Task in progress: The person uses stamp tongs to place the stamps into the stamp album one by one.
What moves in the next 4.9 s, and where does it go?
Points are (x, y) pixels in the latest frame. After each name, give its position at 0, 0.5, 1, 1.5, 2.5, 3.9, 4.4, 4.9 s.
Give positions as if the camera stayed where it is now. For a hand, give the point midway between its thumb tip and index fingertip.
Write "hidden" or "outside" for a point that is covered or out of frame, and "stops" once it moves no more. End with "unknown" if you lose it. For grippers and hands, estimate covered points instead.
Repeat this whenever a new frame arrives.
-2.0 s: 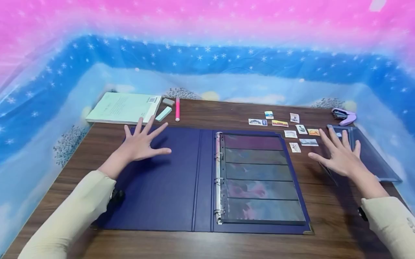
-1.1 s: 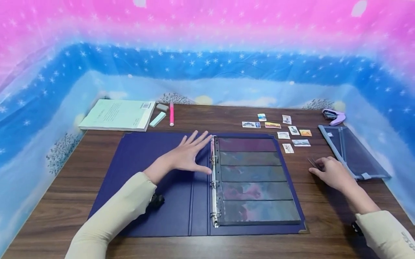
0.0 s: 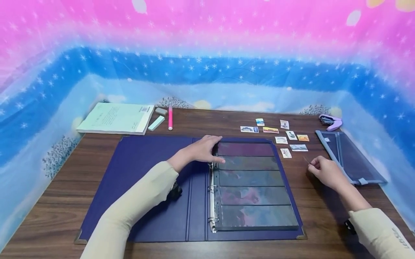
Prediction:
metal stamp tongs: (309, 163) (304, 155) (300, 154) (297, 152) (295, 151) (253, 130) (249, 130) (249, 131)
small cream upright stamp: (285, 153) (285, 153) (285, 153) (285, 153) (285, 154) (241, 132) (236, 132) (236, 132)
right hand: (301, 164) (299, 157) (293, 153) (290, 151) (290, 150) (249, 130) (244, 130) (244, 130)

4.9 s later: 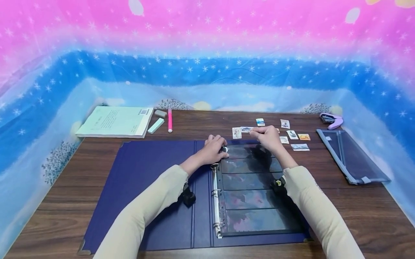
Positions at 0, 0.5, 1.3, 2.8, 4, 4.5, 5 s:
metal stamp tongs: (249, 132) (246, 132) (240, 139) (239, 141) (239, 145) (239, 147) (250, 136)
small cream upright stamp: (237, 133) (234, 133) (230, 143) (228, 147) (229, 153) stops
right hand: (245, 131) (241, 131) (237, 138) (237, 139) (236, 143) (236, 143) (247, 134)

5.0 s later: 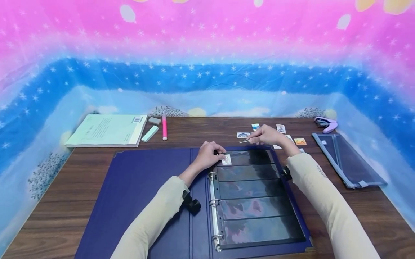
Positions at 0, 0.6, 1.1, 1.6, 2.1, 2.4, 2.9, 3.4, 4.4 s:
metal stamp tongs: (246, 141) (260, 131) (261, 132) (259, 133) (260, 133) (259, 134) (258, 133) (260, 131) (256, 147)
wide white and blue stamp: (244, 135) (244, 135) (244, 135) (245, 136) (245, 134) (245, 135) (244, 135) (244, 132) (242, 152)
right hand: (243, 139) (255, 130) (255, 133) (254, 134) (256, 134) (255, 135) (253, 136) (256, 131) (253, 145)

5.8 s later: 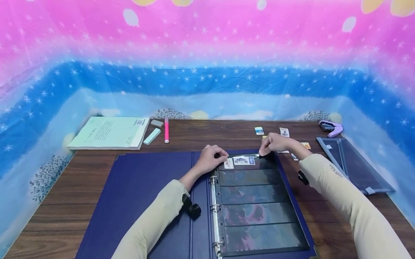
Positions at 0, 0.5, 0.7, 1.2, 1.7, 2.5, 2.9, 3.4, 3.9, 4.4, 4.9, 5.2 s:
metal stamp tongs: (258, 155) (258, 154) (257, 154) (257, 154) (257, 156) (258, 155) (271, 136) (281, 134) (273, 131) (268, 131) (265, 130) (265, 126)
right hand: (254, 152) (254, 150) (254, 150) (253, 150) (253, 152) (254, 150) (266, 136) (276, 133) (268, 130) (263, 129) (260, 129) (261, 126)

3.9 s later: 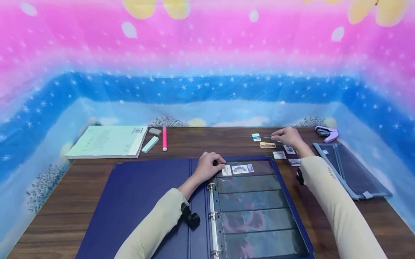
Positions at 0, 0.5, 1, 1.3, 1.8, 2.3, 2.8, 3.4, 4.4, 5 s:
metal stamp tongs: (270, 137) (265, 136) (262, 135) (262, 132) (266, 142) (268, 152) (266, 152) (267, 157) stops
small turquoise and white stamp: (256, 137) (256, 137) (255, 136) (255, 132) (256, 143) (258, 154) (257, 154) (260, 161) (261, 165) (262, 167)
right hand: (265, 136) (260, 135) (257, 134) (258, 131) (261, 141) (261, 150) (260, 150) (262, 156) stops

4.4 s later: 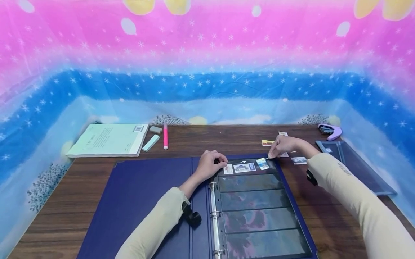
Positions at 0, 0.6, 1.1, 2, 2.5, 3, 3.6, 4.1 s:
metal stamp tongs: (268, 158) (268, 159) (269, 156) (288, 140) (294, 149) (293, 151) (292, 151) (295, 147)
left hand: (222, 161) (222, 161) (222, 161) (223, 175) (223, 181) stops
right hand: (263, 155) (262, 156) (264, 153) (284, 139) (288, 147) (287, 150) (287, 150) (290, 145)

